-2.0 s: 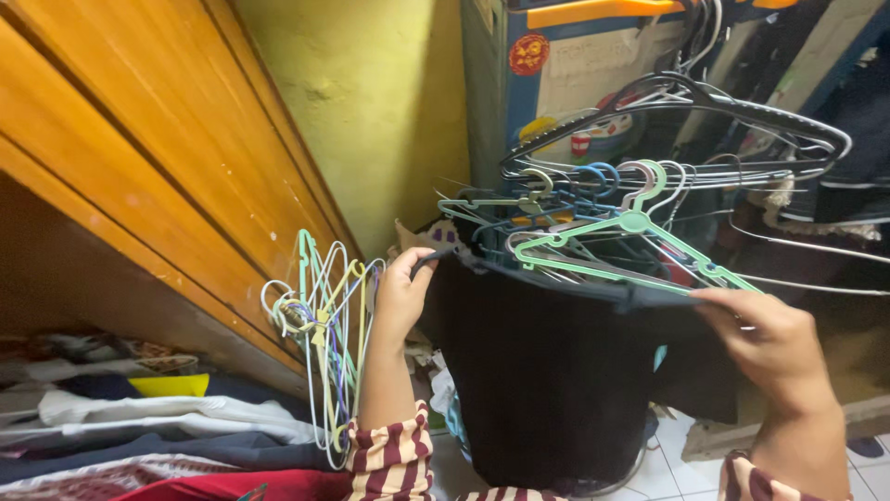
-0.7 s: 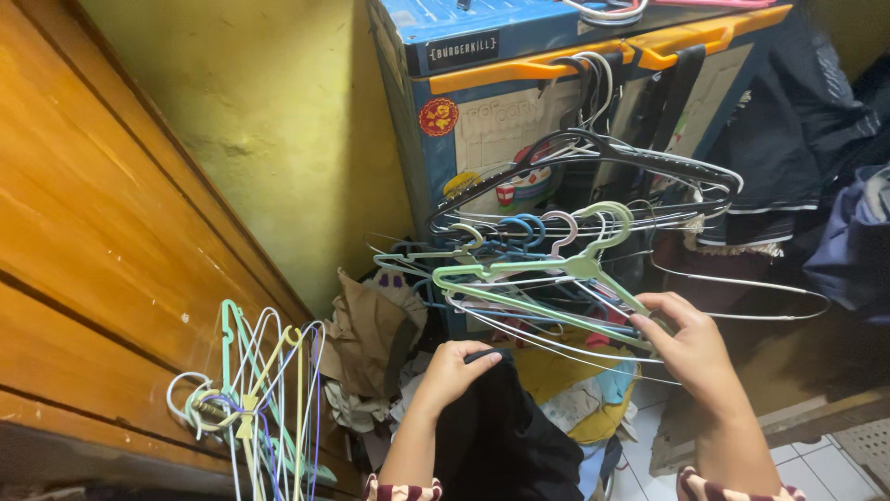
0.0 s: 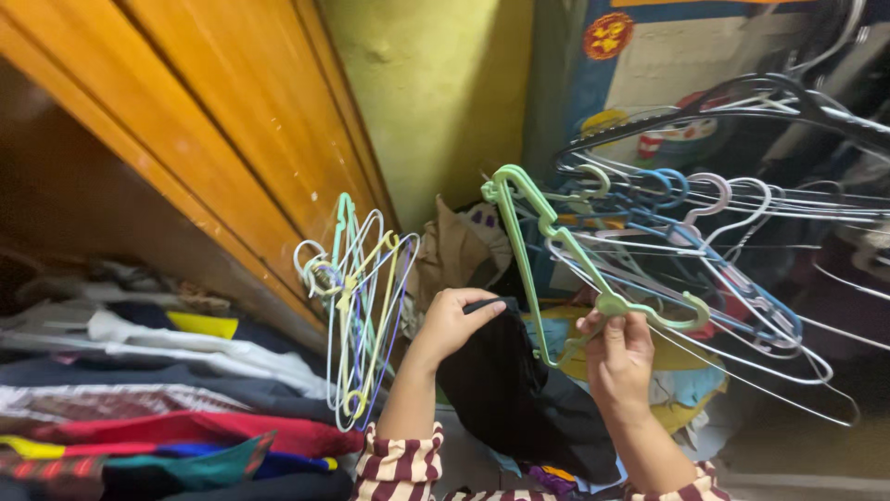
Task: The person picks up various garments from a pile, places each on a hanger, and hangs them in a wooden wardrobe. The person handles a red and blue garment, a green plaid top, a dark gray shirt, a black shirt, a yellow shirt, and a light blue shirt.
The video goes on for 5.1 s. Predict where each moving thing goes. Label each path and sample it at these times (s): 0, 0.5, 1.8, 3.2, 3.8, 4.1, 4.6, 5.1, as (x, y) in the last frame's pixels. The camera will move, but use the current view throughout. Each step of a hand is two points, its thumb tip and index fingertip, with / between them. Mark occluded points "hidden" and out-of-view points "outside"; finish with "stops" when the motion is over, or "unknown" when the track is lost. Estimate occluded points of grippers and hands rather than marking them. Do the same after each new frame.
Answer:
black shirt: (517, 397) (500, 398) (508, 401) (510, 403) (516, 395) (524, 393) (537, 393) (529, 413)
light green plastic hanger: (577, 278) (567, 289) (599, 298) (600, 290) (565, 339) (604, 331) (609, 339) (587, 342)
left hand: (500, 307)/(499, 302) (509, 305)/(506, 305) (490, 332)/(485, 319) (509, 330)/(510, 319) (489, 311)/(489, 299) (482, 306)/(483, 296) (481, 311)/(482, 301) (509, 339)/(510, 320)
right hand: (616, 319)/(610, 308) (585, 336)/(593, 327) (625, 336)/(630, 325) (611, 342)/(619, 332) (596, 370)/(596, 357) (659, 357)/(654, 351) (659, 363)/(658, 356) (623, 355)/(623, 340)

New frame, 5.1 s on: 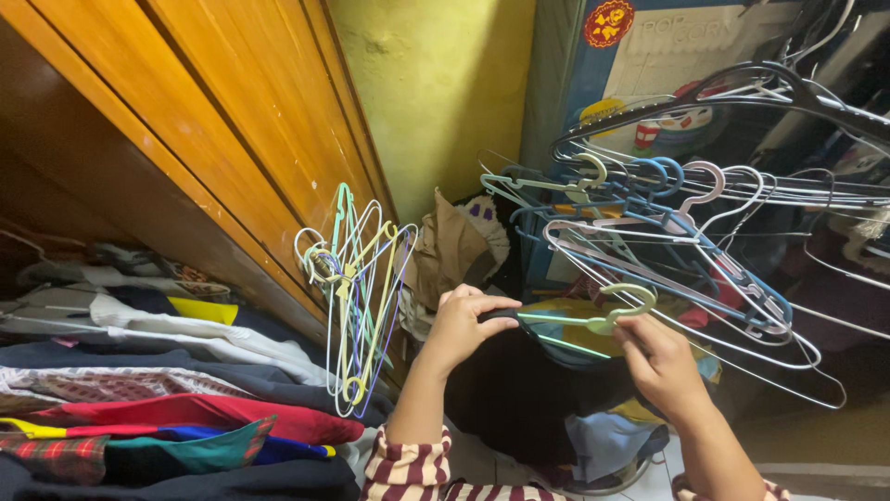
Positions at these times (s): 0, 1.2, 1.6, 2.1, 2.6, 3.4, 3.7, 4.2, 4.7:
black shirt: (528, 397) (550, 357) (545, 351) (499, 384) (384, 470) outside outside outside outside
light green plastic hanger: (584, 326) (561, 260) (539, 253) (467, 306) (284, 443) outside outside outside outside
left hand: (508, 325)/(509, 307) (441, 276)/(447, 264) (418, 284)/(415, 271) (346, 371)/(337, 369) outside outside outside outside outside
right hand: (619, 338)/(619, 324) (673, 316)/(673, 300) (664, 300)/(661, 282) (575, 333)/(563, 308) (406, 409)/(376, 389) outside outside outside outside

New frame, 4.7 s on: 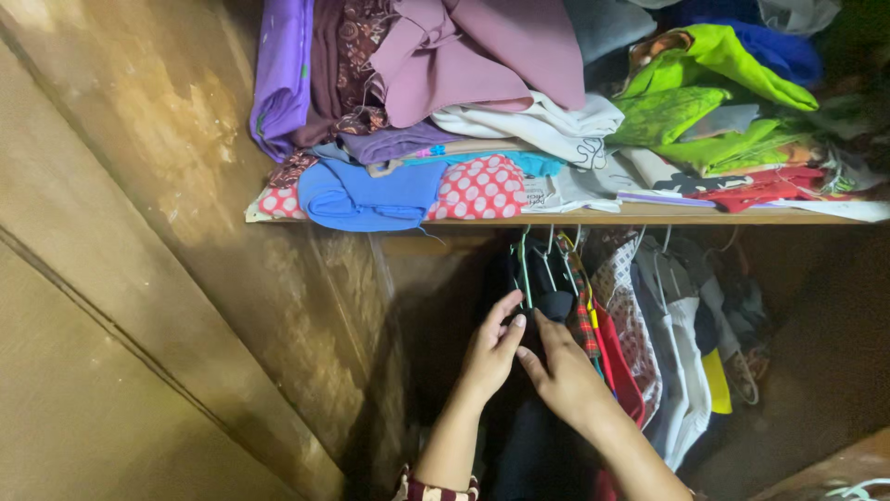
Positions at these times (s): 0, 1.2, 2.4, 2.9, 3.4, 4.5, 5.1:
black shirt: (517, 397) (507, 397) (520, 331) stops
left hand: (522, 319)/(519, 293) (531, 344)/(520, 287) (638, 473)/(660, 420) outside outside outside outside
right hand: (525, 350)/(542, 309) (550, 363)/(552, 315) outside outside outside outside outside

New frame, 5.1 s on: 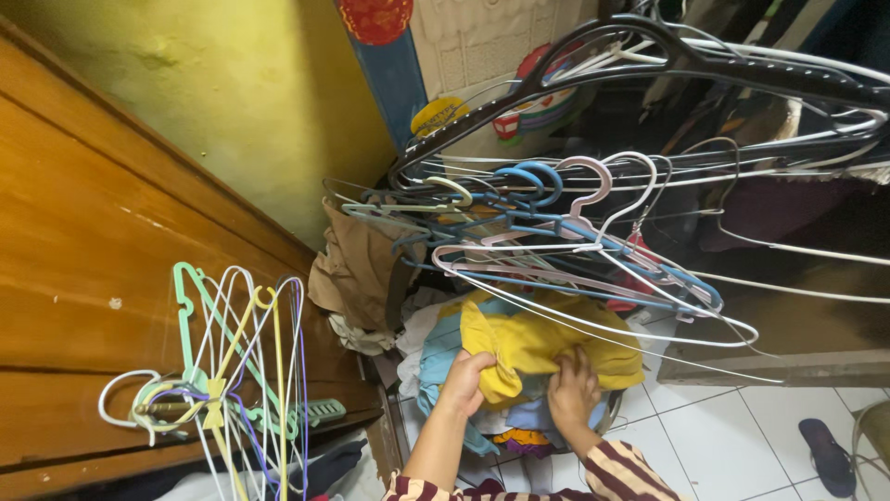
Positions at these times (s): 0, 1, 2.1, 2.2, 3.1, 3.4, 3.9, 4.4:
yellow shirt: (545, 348) (490, 351) (451, 413) (439, 399) (321, 347) (439, 385) (433, 402) (433, 466)
left hand: (494, 355)/(504, 338) (448, 331)/(449, 315) (407, 419)/(418, 403) (386, 410)/(398, 389) (316, 393)/(274, 352) (414, 390)/(414, 380) (337, 423)/(329, 401) (361, 401)/(363, 400)
right hand: (549, 373)/(564, 350) (528, 405)/(542, 397) (496, 316)/(489, 297) (506, 309)/(502, 293) (526, 376)/(535, 338) (462, 406)/(470, 352) (521, 341)/(517, 325) (459, 478)/(436, 449)

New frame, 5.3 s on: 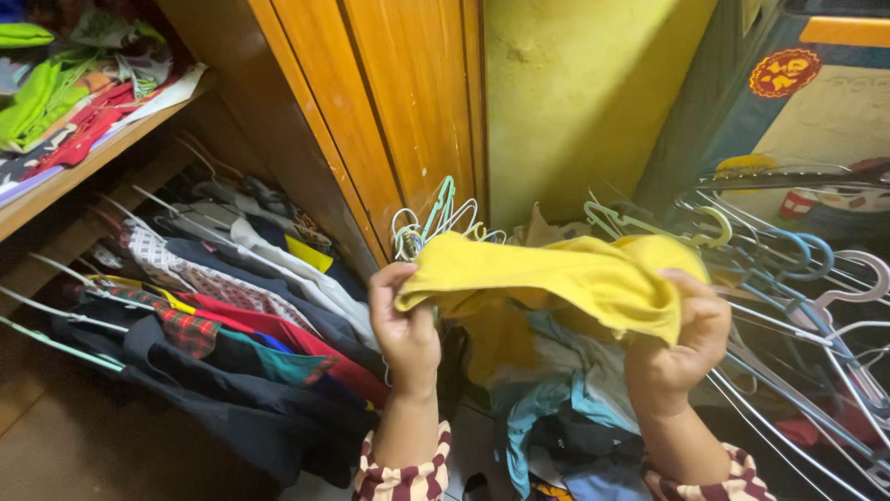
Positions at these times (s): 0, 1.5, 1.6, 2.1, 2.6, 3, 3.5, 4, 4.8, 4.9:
yellow shirt: (549, 292) (644, 404) (643, 403) (633, 400) (638, 406) (640, 407) (648, 406) (650, 410) (656, 418) (659, 420)
thin metal wire hanger: (843, 404) (843, 404) (843, 404) (840, 384) (848, 391) (856, 392) (854, 395) (855, 399) outside outside
white wire hanger: (820, 376) (820, 376) (820, 376) (820, 376) (811, 352) (830, 347) (814, 355) (815, 362) (803, 352) (804, 352)
left hand: (430, 291)/(416, 274) (649, 349)/(651, 343) (650, 349)/(652, 343) (666, 358)/(669, 355) (676, 360)/(676, 359) (677, 363)/(677, 362) (679, 324)/(677, 302) (718, 309)/(714, 299) (710, 286)/(703, 282) (711, 287)/(704, 283)
right hand: (644, 300)/(674, 313) (850, 405)/(871, 380) (858, 406)/(869, 388) (869, 400)/(878, 393) outside outside outside outside outside outside

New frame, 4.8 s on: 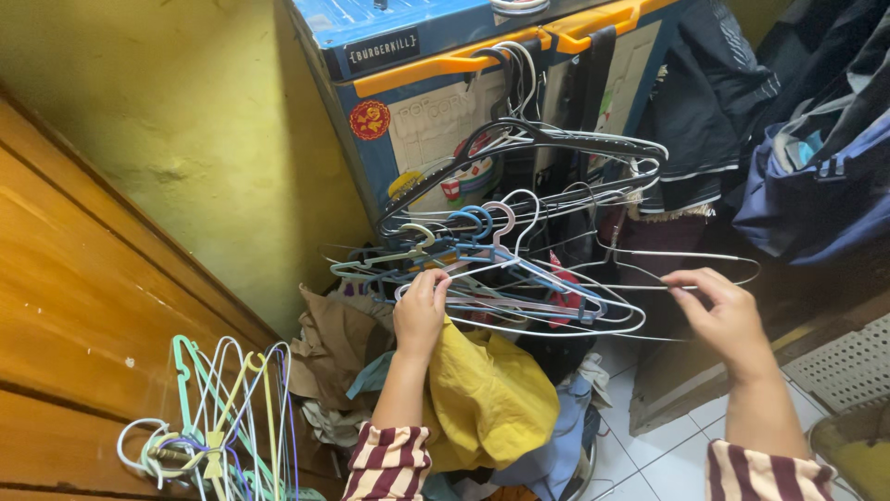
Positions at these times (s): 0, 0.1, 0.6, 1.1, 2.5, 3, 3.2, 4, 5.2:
yellow shirt: (487, 401) (489, 401) (491, 401) (490, 405) (412, 490) (414, 439) (425, 433) (427, 442) (407, 480)
thin metal wire hanger: (591, 289) (608, 291) (758, 304) (674, 315) (378, 436) (437, 351) (444, 352) (407, 372) (363, 440)
white wire hanger: (520, 285) (521, 285) (521, 277) (520, 284) (509, 320) stops
left hand: (448, 280)/(443, 280) (449, 280)/(444, 280) (452, 279)/(447, 276) (452, 304)/(439, 290) (318, 489)/(321, 470) (299, 415)/(311, 410) (311, 404)/(321, 396) (353, 404)/(355, 393) outside
right hand: (675, 291)/(668, 278) (696, 299)/(691, 286) (850, 357)/(852, 354) (754, 326)/(715, 302) (375, 354)/(393, 370) (465, 325)/(467, 340) (477, 328)/(484, 345) (418, 360)/(418, 357) (474, 402)/(448, 394)

